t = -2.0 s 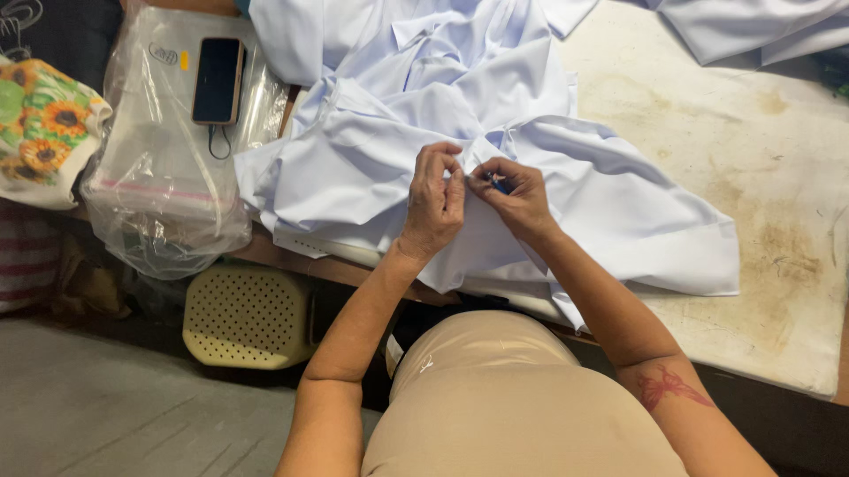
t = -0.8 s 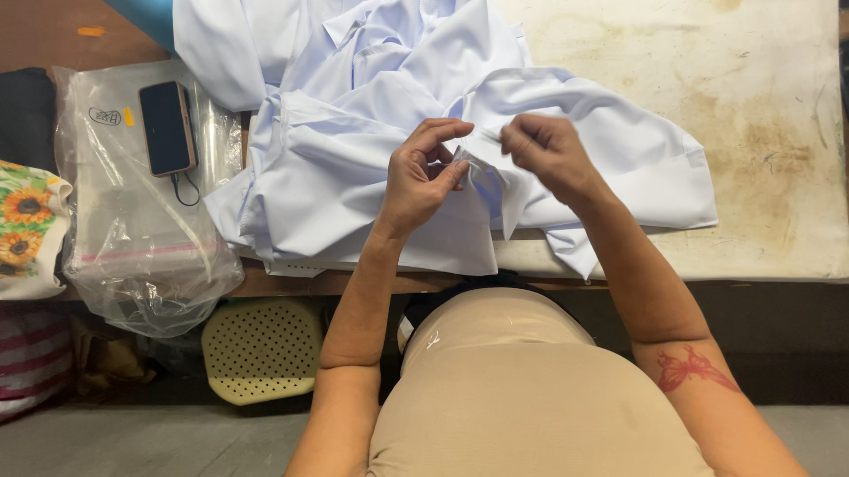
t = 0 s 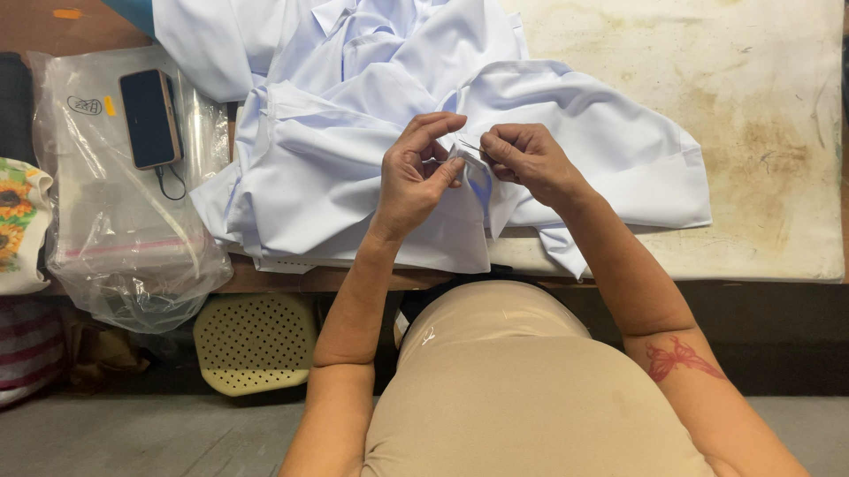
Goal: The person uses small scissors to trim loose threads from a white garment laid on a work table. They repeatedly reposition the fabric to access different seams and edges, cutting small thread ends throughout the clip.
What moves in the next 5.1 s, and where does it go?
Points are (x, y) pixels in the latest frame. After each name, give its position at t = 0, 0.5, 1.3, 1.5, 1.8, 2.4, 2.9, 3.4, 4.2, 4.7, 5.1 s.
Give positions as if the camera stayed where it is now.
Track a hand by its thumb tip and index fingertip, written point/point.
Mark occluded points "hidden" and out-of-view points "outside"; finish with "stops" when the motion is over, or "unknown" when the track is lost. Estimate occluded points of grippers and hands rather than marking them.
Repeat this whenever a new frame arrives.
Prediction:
white garment: (451, 159) (451, 160) (446, 163) (449, 161) (451, 156) (440, 161) (435, 159) (428, 164) stops
small blue thread scissors: (478, 148) (493, 150) (538, 113) (481, 156) (470, 155) (499, 160) (511, 102) (469, 142) (470, 159) (485, 166) (472, 144)
left hand: (464, 161)/(466, 123) (468, 165)/(470, 124) (456, 171)/(465, 144) (457, 170)/(461, 136) (461, 170)/(470, 140) (457, 176)/(462, 124) (449, 172)/(438, 142) (444, 164)/(435, 156) (449, 181)/(457, 144) (446, 175)/(441, 130) (451, 172)/(429, 124)
right hand: (487, 137)/(486, 163) (495, 139)/(494, 156) (510, 102)/(512, 119) (489, 147)/(490, 171) (479, 149)/(481, 173) (462, 176)/(469, 144) (484, 103)/(481, 105) (452, 149)/(456, 152) (472, 153)/(482, 181) (460, 179)/(462, 163) (459, 155)/(462, 164)

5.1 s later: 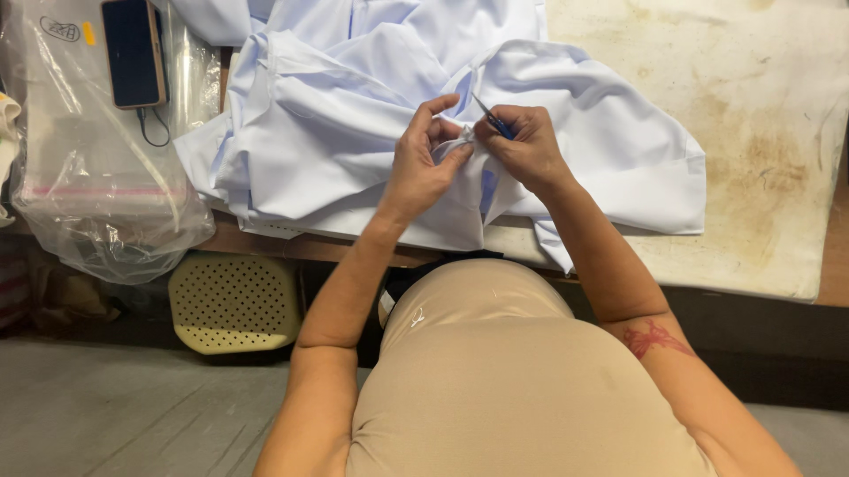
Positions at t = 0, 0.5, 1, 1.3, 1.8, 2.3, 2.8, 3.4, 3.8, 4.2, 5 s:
small blue thread scissors: (495, 122) (510, 156) (506, 157) (509, 156) (515, 154) (512, 155) (519, 130) (506, 125) (474, 156) (593, 117) (519, 98)
left hand: (471, 148)/(456, 93) (469, 149)/(469, 133) (471, 150)/(468, 128) (473, 150)/(470, 130) (474, 150)/(473, 129) (478, 150)/(478, 129) (479, 150)/(479, 129) (461, 152)/(453, 126) (455, 151)/(449, 124) (444, 151)/(446, 137) (493, 216)/(474, 203)
right hand: (480, 132)/(482, 142) (492, 156)/(506, 163) (487, 154)/(500, 163) (487, 154)/(502, 161) (494, 150)/(503, 157) (489, 155)/(505, 157) (511, 137)/(516, 144) (483, 132)/(487, 133) (486, 164)/(477, 150) (554, 98)/(565, 83) (504, 106)/(504, 115)

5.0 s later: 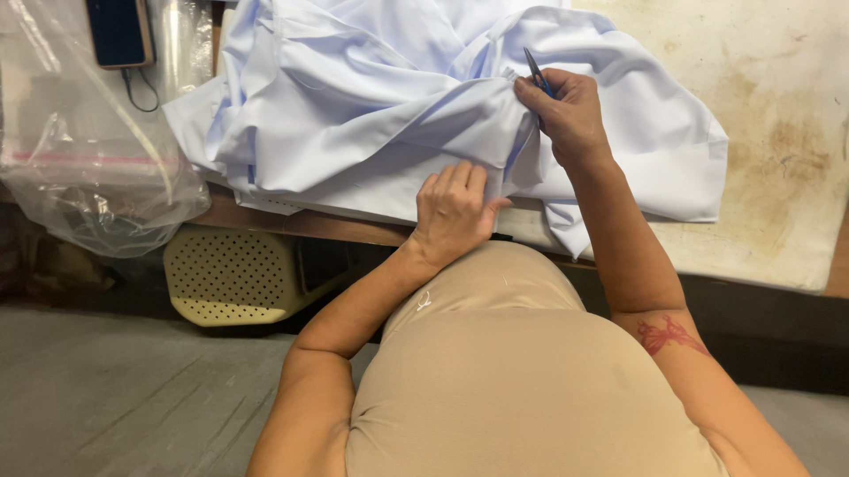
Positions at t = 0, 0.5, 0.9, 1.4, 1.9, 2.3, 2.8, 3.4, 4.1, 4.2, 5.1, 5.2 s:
white garment: (451, 106) (428, 113) (466, 123) (470, 126) (461, 131) (457, 130) (452, 127) (458, 118) (503, 81) (480, 73) (452, 40) (456, 38)
small blue thread scissors: (539, 80) (554, 69) (717, 105) (485, 77) (474, 86) (453, 78) (502, 63) (702, 108) hidden hidden (650, 87) (639, 81)
left hand: (505, 203)/(486, 189) (305, 153)/(294, 139) (410, 133)/(396, 122) (414, 110)/(412, 98) (422, 107)/(408, 97) (403, 96)/(401, 98) (185, 162)/(180, 154) (227, 192)/(237, 166) unknown
right hand: (522, 87)/(521, 97) (536, 82)/(537, 87) (698, 113)/(716, 97) (468, 79)/(459, 74) (454, 86)/(446, 84) (451, 83)/(445, 76) (479, 62)/(485, 66) (682, 118)/(691, 101) (788, 102)/(773, 107) (794, 95)/(777, 103) (663, 108)/(655, 73) (630, 87)/(622, 58)

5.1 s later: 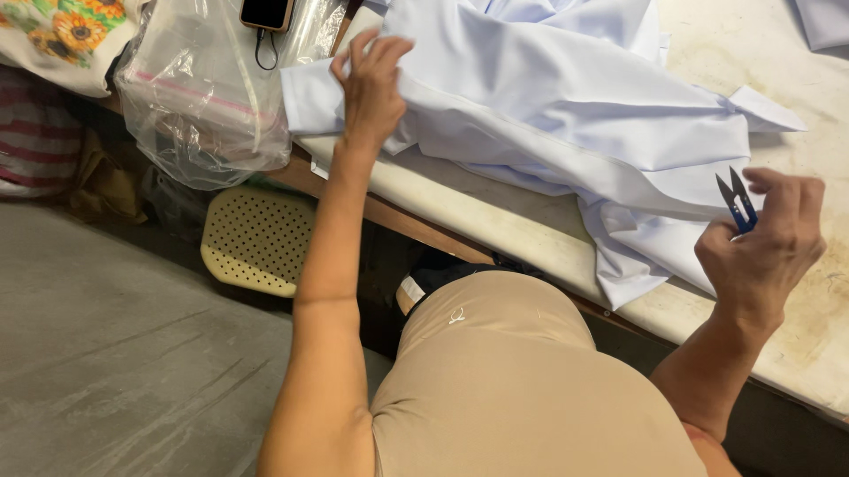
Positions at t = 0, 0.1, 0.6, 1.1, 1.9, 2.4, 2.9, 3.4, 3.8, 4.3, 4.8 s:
white garment: (550, 106) (554, 105) (570, 117) (577, 148) (568, 141) (561, 134) (560, 137) (554, 134) (560, 146) (553, 147) (555, 151)
small blue thread scissors: (739, 204) (735, 196) (542, 167) (525, 222) (468, 128) (482, 119) (495, 126) (539, 159) (494, 140) (526, 122) (489, 151)
left hand: (394, 79)/(402, 50) (416, 90)/(411, 51) (417, 118)/(407, 112) (427, 138)/(415, 133) (428, 139)/(411, 102) (424, 161)/(414, 124) (422, 158)/(422, 127) (437, 159)/(419, 110) (457, 159)/(441, 133) (460, 158)/(464, 144) (465, 162)/(476, 146)
right hand: (746, 226)/(748, 194) (723, 198)/(726, 171) (543, 174)/(542, 164) (539, 222)/(524, 205) (437, 135)/(441, 116) (456, 125)/(462, 127) (464, 138)/(473, 142) (497, 166)/(507, 140) (464, 151)/(463, 146) (508, 125)/(497, 124) (500, 150)/(495, 177)

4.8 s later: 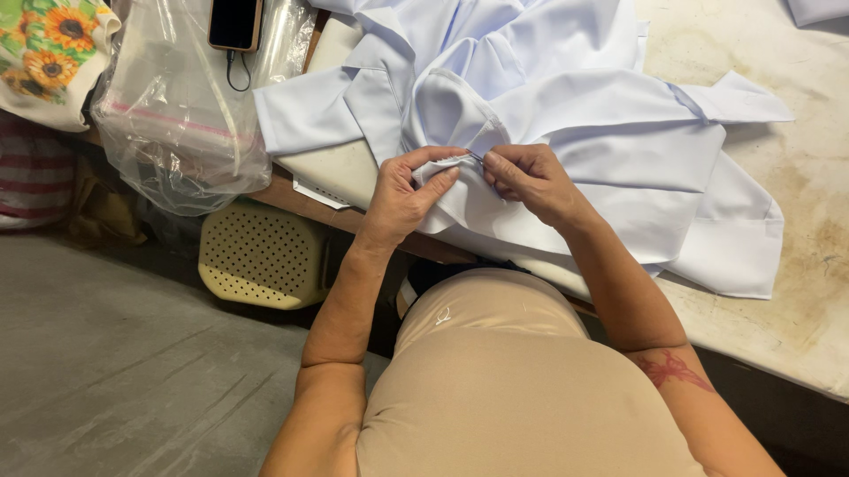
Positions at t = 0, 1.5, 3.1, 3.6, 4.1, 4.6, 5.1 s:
white garment: (544, 143) (557, 146) (645, 63) (542, 89) (595, 119) (575, 149) (572, 171)
small blue thread scissors: (480, 159) (552, 148) hidden (724, 246) outside (573, 194) (664, 208)
left hand: (457, 174)/(466, 157) (478, 188)/(478, 181) outside outside (322, 49)/outside (509, 175)/(512, 107) (552, 165)/(558, 141)
right hand: (491, 157)/(488, 184) (544, 160)/(544, 167) (841, 189)/outside (717, 248)/(734, 227) (807, 315)/(825, 291) (563, 198)/(592, 173) (651, 203)/(660, 207)

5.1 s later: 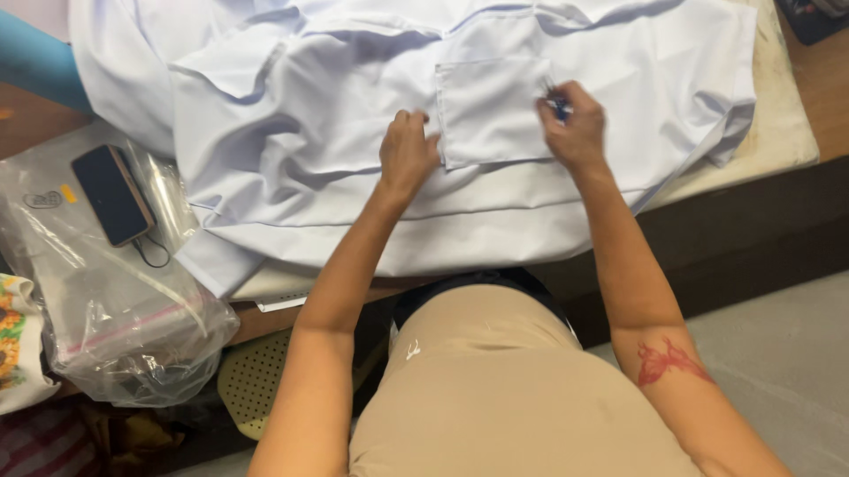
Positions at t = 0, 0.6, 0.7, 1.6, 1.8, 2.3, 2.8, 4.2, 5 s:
white garment: (458, 133) (455, 129) (457, 132) (467, 141) (469, 134) (474, 128) (473, 123) (472, 127) (462, 127)
small blue thread scissors: (556, 101) (546, 96) (541, 98) (485, 82) (473, 86) (477, 94) (471, 96) (477, 93) (487, 101)
left hand: (437, 142)/(426, 120) (489, 162)/(490, 159) (472, 166)/(475, 167) (462, 97)/(442, 85) (459, 99)/(448, 88) (448, 92)/(445, 87) (444, 89)/(443, 88) (451, 95)/(444, 94) (449, 103)/(451, 103)
right hand: (542, 105)/(552, 103) (526, 107)/(525, 111) (524, 109)/(524, 113) (488, 73)/(474, 88) (478, 86)/(474, 89) (466, 100)/(473, 91) (464, 98)/(473, 95) (466, 93)/(473, 96) (474, 100)/(483, 106)

